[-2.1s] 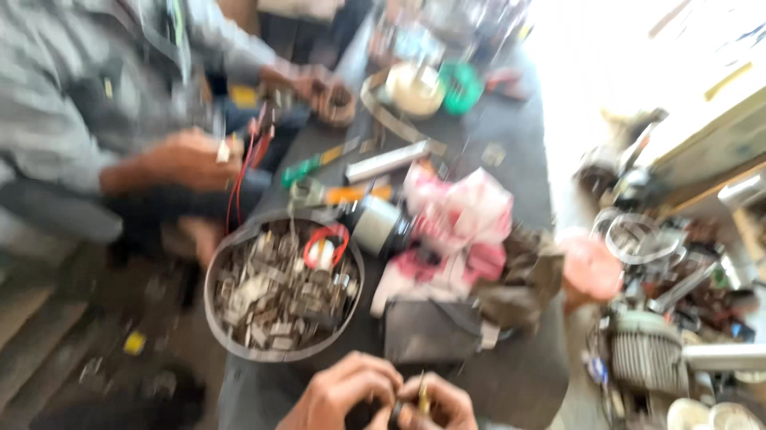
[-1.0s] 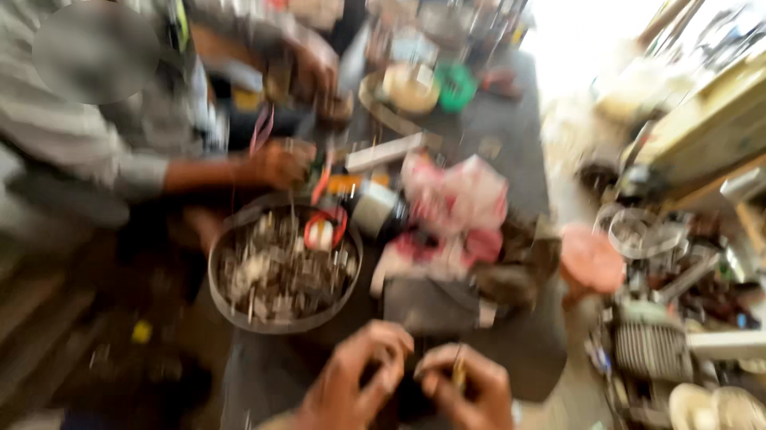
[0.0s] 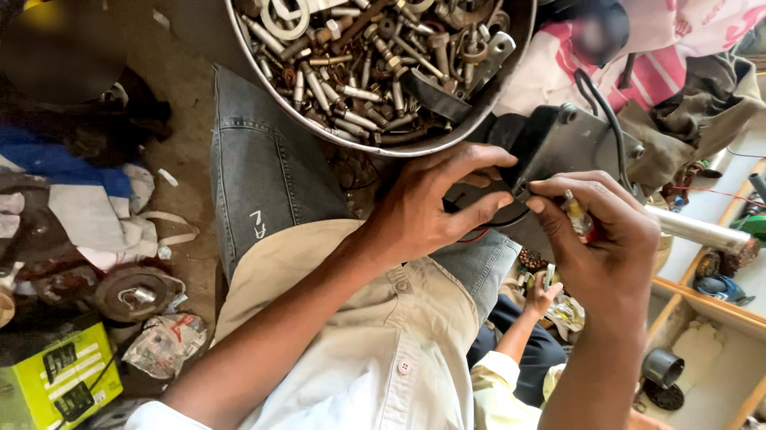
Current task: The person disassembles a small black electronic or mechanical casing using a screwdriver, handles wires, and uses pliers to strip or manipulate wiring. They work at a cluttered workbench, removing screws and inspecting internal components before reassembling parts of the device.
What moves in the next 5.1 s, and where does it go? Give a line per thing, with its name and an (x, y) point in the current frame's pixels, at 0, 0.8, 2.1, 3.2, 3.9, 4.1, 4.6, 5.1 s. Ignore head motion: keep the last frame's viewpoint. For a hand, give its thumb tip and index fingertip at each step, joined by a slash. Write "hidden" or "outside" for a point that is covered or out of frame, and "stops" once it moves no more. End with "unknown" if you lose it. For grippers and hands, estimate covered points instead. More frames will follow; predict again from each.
black foot pedal: (572, 161) (572, 149) (579, 165) (573, 153) (573, 147) (570, 145) stops
yellow tester screwdriver with red cap: (578, 217) (590, 207) (591, 223) (559, 203) (550, 208) (528, 195) (532, 197) (543, 204)
left hand: (504, 206)/(512, 158) (516, 211)/(516, 156) (510, 197)/(512, 175) (512, 197)/(514, 173) (513, 202)/(515, 178) stops
right hand: (533, 202)/(541, 182) (533, 197)/(545, 177) (591, 229)/(613, 218) (568, 232)/(591, 196) (573, 228)/(611, 221) (562, 223)/(613, 225) (570, 222)/(613, 231) (580, 242)/(573, 207)

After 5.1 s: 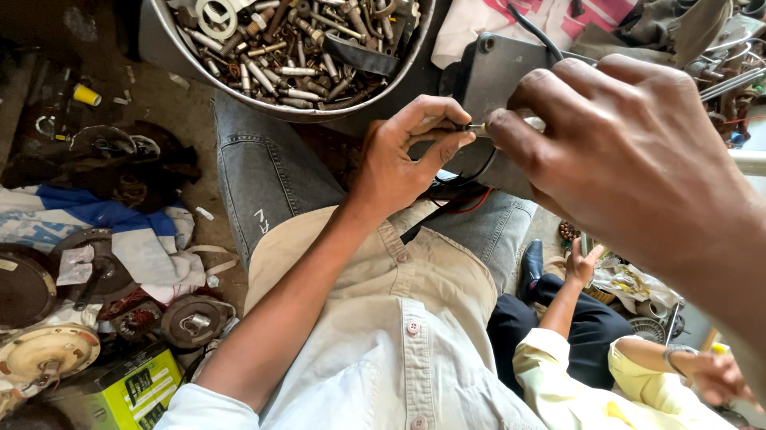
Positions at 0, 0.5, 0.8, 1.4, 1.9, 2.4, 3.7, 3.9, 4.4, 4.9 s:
black foot pedal: (509, 74) (516, 74) (514, 73) (516, 72) (514, 72) (508, 75) (517, 68) (516, 62) (519, 53) (505, 59)
yellow tester screwdriver with red cap: (481, 127) (492, 128) (490, 129) (493, 121) (494, 128) (489, 126) (548, 96) (546, 101) (545, 99) (532, 100)
small metal screw: (464, 127) (466, 128) (467, 126) (471, 120) (470, 123) (466, 122) (485, 106) stops
left hand: (466, 139)/(463, 117) (468, 140)/(465, 118) (468, 140)/(463, 116) (467, 129)/(450, 97) (469, 134)/(452, 79) (465, 135)/(453, 90) (484, 113)/(464, 42) (482, 114)/(465, 42) (487, 111)/(470, 37) (482, 114)/(466, 37)
right hand: (526, 153)/(509, 120) (510, 156)/(542, 127) (535, 162)/(514, 111) (530, 129)/(520, 107) (532, 160)/(524, 109) (489, 136)/(540, 132) (541, 96)/(620, 24) (535, 101)/(600, 34) (532, 106)/(587, 45) (517, 95)/(561, 44)

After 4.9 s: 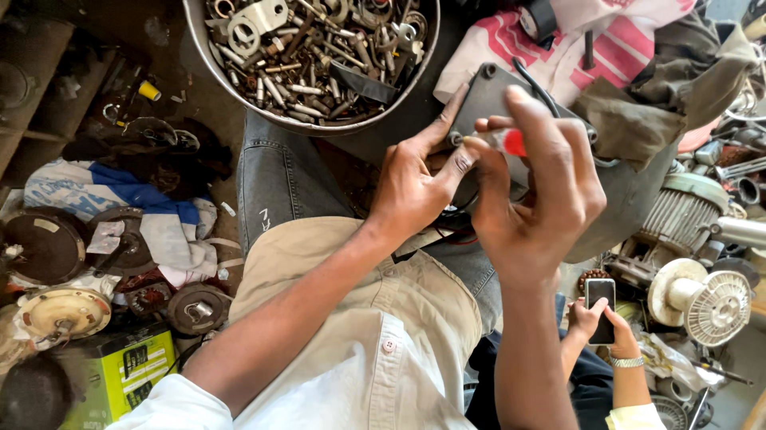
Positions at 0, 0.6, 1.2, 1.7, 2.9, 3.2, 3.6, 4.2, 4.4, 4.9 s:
black foot pedal: (498, 103) (495, 98) (492, 107) (499, 107) (501, 104) (501, 102) (501, 109) (509, 114) (500, 114) (503, 122)
yellow tester screwdriver with red cap: (500, 141) (491, 140) (467, 154) (467, 154) (464, 155) (460, 151) (460, 151) (460, 152) (452, 150) (465, 170)
small metal screw: (456, 140) (454, 136) (441, 146) (458, 150) (451, 145) (451, 144) (452, 147) (449, 140) (450, 145) (446, 148)
left hand: (473, 151)/(462, 79) (471, 148)/(455, 73) (475, 150)/(448, 113) (486, 153)/(458, 122) (483, 138)/(463, 113) (472, 144)/(468, 118) (481, 137)/(466, 122) (485, 135)/(467, 116) (476, 147)/(463, 116) (486, 146)/(465, 120)
right hand: (492, 136)/(523, 93) (486, 135)/(509, 100) (502, 186)/(493, 138) (482, 172)/(501, 155) (514, 191)/(484, 140) (512, 190)/(483, 144) (502, 187)/(487, 164) (468, 184)/(487, 149) (503, 187)/(490, 143) (461, 205)/(458, 164)

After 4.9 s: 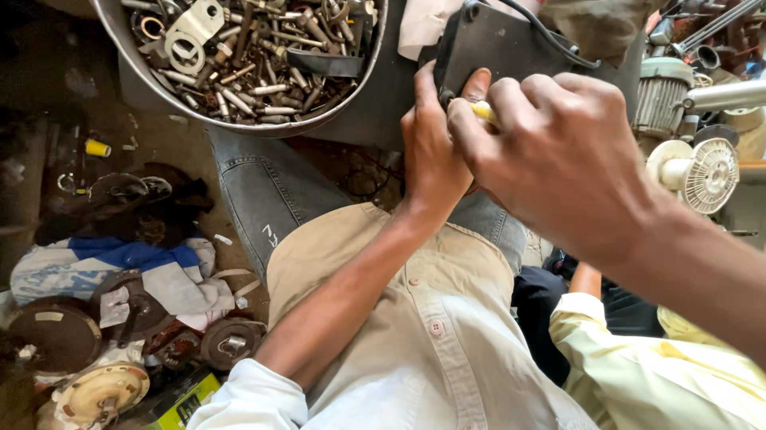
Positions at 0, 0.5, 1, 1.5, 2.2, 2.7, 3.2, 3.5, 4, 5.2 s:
black foot pedal: (500, 53) (539, 67) (568, 63) (559, 74) (582, 54) (635, 40) (542, 47) (559, 35) (670, 44) outside
yellow tester screwdriver with red cap: (483, 111) (570, 107) (626, 132) (664, 83) (695, 59) (635, 86) outside outside (652, 95) outside
black power cable: (541, 29) (541, 29) (541, 29) (541, 29) (541, 29) (541, 29) (541, 29) (541, 29) (541, 29) outside
left hand: (491, 83)/(458, 63) (483, 80)/(457, 66) (464, 83)/(459, 66) (460, 78)/(444, 62) (509, 64)/(468, 18) (508, 111)/(465, 65) (455, 116)/(417, 81) (476, 116)/(438, 70) (514, 168)/(563, 113) (531, 170)/(545, 142)
right hand: (489, 148)/(476, 107) (541, 117)/(544, 88) (601, 139)/(608, 123) (632, 86)/(617, 97) (647, 67)/(644, 69) (614, 79)/(618, 79) outside outside (628, 73)/(581, 67) (720, 89)/(704, 54)

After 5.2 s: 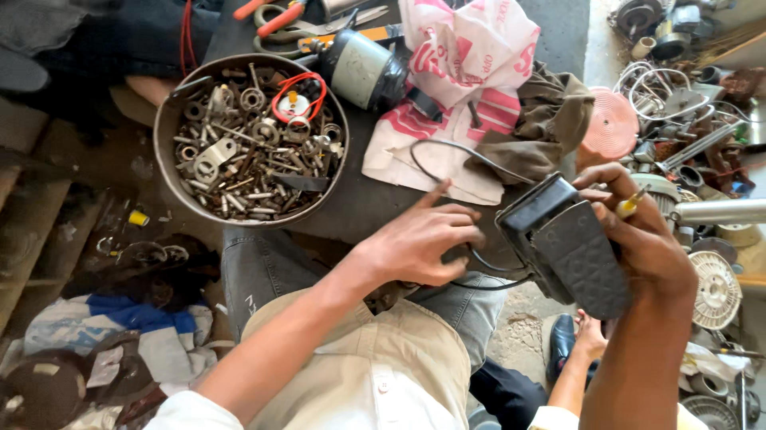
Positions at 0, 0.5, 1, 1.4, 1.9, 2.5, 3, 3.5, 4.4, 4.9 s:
black foot pedal: (563, 245) (464, 178) (464, 179) (465, 182) (453, 181) stops
yellow tester screwdriver with red cap: (626, 208) (481, 131) (521, 237) (517, 244) (545, 231) (509, 95) (492, 103) (475, 110) stops
black power cable: (461, 148) (380, 60) (455, 64) (455, 64) (455, 64) (477, 54) (533, 70) (681, 106) (616, 184) (615, 220)
left hand: (459, 263)/(471, 241) (371, 192)/(380, 171) (418, 202)/(439, 166) (396, 196)/(420, 152) (402, 209)/(426, 179) (396, 234)/(416, 211) (408, 236)/(424, 219) (435, 267)/(447, 260) (379, 249)/(385, 247) (362, 266)/(353, 242)
right hand: (596, 209)/(583, 181) (456, 142)/(443, 132) (529, 226)/(516, 187) (524, 237)/(516, 194) (546, 211)/(544, 181) (514, 126)/(524, 103) (608, 133)/(610, 115) (759, 189)/outside (650, 262)/(647, 246) (620, 201)/(613, 183)

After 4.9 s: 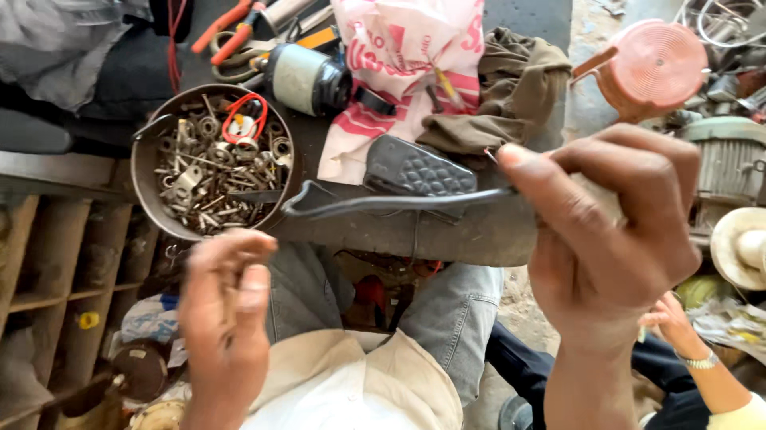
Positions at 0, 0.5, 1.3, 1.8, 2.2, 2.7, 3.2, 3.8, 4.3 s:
black power cable: (413, 201) (310, 308) (229, 186) (298, 152) (114, 145) (174, 258) (207, 266) (301, 289) (390, 361)
left hand: (258, 262)/(260, 237) (289, 290)/(313, 282) (225, 240)/(250, 229) (298, 204)/(299, 184) (268, 255)/(262, 232) (306, 270)/(303, 252) (336, 308)/(337, 292) (359, 282)/(416, 250) (519, 371)/(566, 339)
right hand: (536, 172)/(512, 151) (479, 268)/(486, 270) (418, 261)/(425, 257) (355, 280)/(351, 273) (347, 268)/(347, 260) (320, 254)/(324, 248) (331, 259)/(336, 254) (504, 322)/(508, 304) (511, 371)/(548, 356)

